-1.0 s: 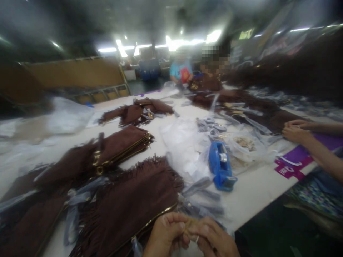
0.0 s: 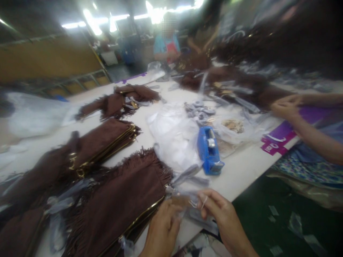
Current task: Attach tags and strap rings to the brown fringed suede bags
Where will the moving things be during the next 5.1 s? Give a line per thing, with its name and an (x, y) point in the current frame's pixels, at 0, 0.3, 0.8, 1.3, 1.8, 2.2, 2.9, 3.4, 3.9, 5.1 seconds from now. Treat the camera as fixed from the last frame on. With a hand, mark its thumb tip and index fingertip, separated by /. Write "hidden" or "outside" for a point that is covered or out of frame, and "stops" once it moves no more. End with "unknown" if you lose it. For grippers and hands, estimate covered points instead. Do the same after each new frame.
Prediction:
kraft paper tag with white string: (180, 203) (183, 212) (190, 230) (187, 235) (187, 227) (187, 228) (186, 230) (195, 237) (193, 233) (182, 210)
left hand: (181, 218)/(184, 212) (192, 221)/(199, 216) (179, 204)/(184, 208) (182, 210)/(183, 215) (182, 220)/(182, 205) (184, 214)/(185, 221) (186, 212)/(191, 214) (181, 197)/(183, 195) (137, 181)/(140, 182) (156, 185)/(159, 185)
right hand: (202, 194)/(200, 202) (189, 198)/(190, 209) (193, 214)/(190, 202) (192, 211)/(194, 221) (188, 214)/(193, 225) (198, 200)/(194, 198) (201, 221)/(200, 230) (203, 230)/(199, 233) (176, 197)/(176, 200) (167, 183)/(165, 187)

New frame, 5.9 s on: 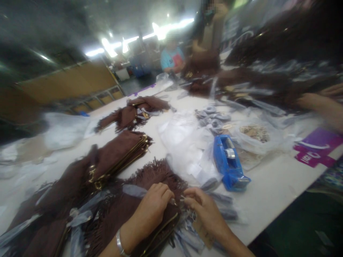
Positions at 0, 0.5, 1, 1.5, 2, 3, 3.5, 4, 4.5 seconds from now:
kraft paper tag with white string: (203, 233) (204, 237) (206, 237) (209, 236) (211, 236) (207, 236) (205, 237) hidden hidden
brown fringed suede bag: (138, 210) (138, 211) (140, 215) (140, 215) (139, 211) (138, 212) (138, 212) (137, 214) (135, 217)
left hand: (169, 200)/(174, 202) (180, 203)/(183, 202) outside/(184, 256) (185, 248)/(179, 246) (168, 202)/(177, 196) (168, 200)/(177, 194) (168, 199)/(177, 193) (169, 201)/(172, 200) (178, 207)/(180, 214)
right hand: (186, 200)/(184, 197) (187, 203)/(187, 210) (192, 248)/(192, 254) (190, 245)/(191, 247) (191, 203)/(190, 205) (186, 206)/(186, 208) (184, 203)/(182, 208) stops

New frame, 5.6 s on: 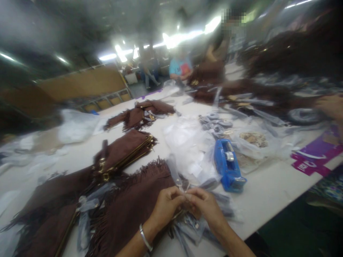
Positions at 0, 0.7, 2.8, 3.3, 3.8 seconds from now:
right hand: (188, 195)/(187, 197) (195, 212)/(195, 214) (305, 163)/(302, 164) (299, 165)/(298, 166) (306, 164)/(299, 167)

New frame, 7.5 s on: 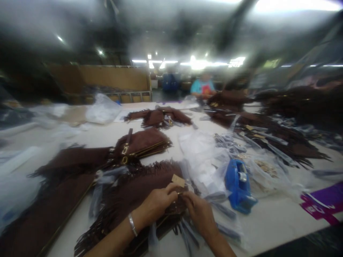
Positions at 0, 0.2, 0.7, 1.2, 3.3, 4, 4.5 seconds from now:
brown fringed suede bag: (145, 194) (146, 192) (147, 191) (146, 190) (172, 165) stops
coiled plastic-wrapped strap with gold clasps: hidden hidden hidden hidden (237, 138) (237, 141) (154, 194)
left hand: (172, 201)/(176, 200) (173, 204)/(175, 199) (174, 200)/(176, 200) (172, 192)/(175, 199) (209, 158)/(209, 161) (232, 140)/(228, 140) (149, 195)/(162, 190)
right hand: (186, 198)/(181, 197) (187, 198)/(182, 198) (186, 197)/(186, 201) (185, 204)/(179, 203) (237, 173)/(233, 176) unknown

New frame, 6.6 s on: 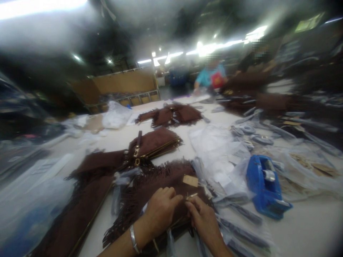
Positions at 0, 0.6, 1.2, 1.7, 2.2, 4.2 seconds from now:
coiled plastic-wrapped strap with gold clasps: (153, 213) (154, 208) (152, 209) (152, 209) (151, 208) (148, 200)
left hand: (176, 203)/(182, 200) (187, 198)/(188, 199) (190, 200)/(192, 203) (189, 201)/(192, 204) (190, 202)/(193, 207) (167, 192)/(174, 182)
right hand: (188, 202)/(188, 210) (189, 203)/(189, 208) (195, 204)/(195, 205) (194, 203)/(196, 202) (196, 203)/(194, 203) (201, 199)/(201, 202)

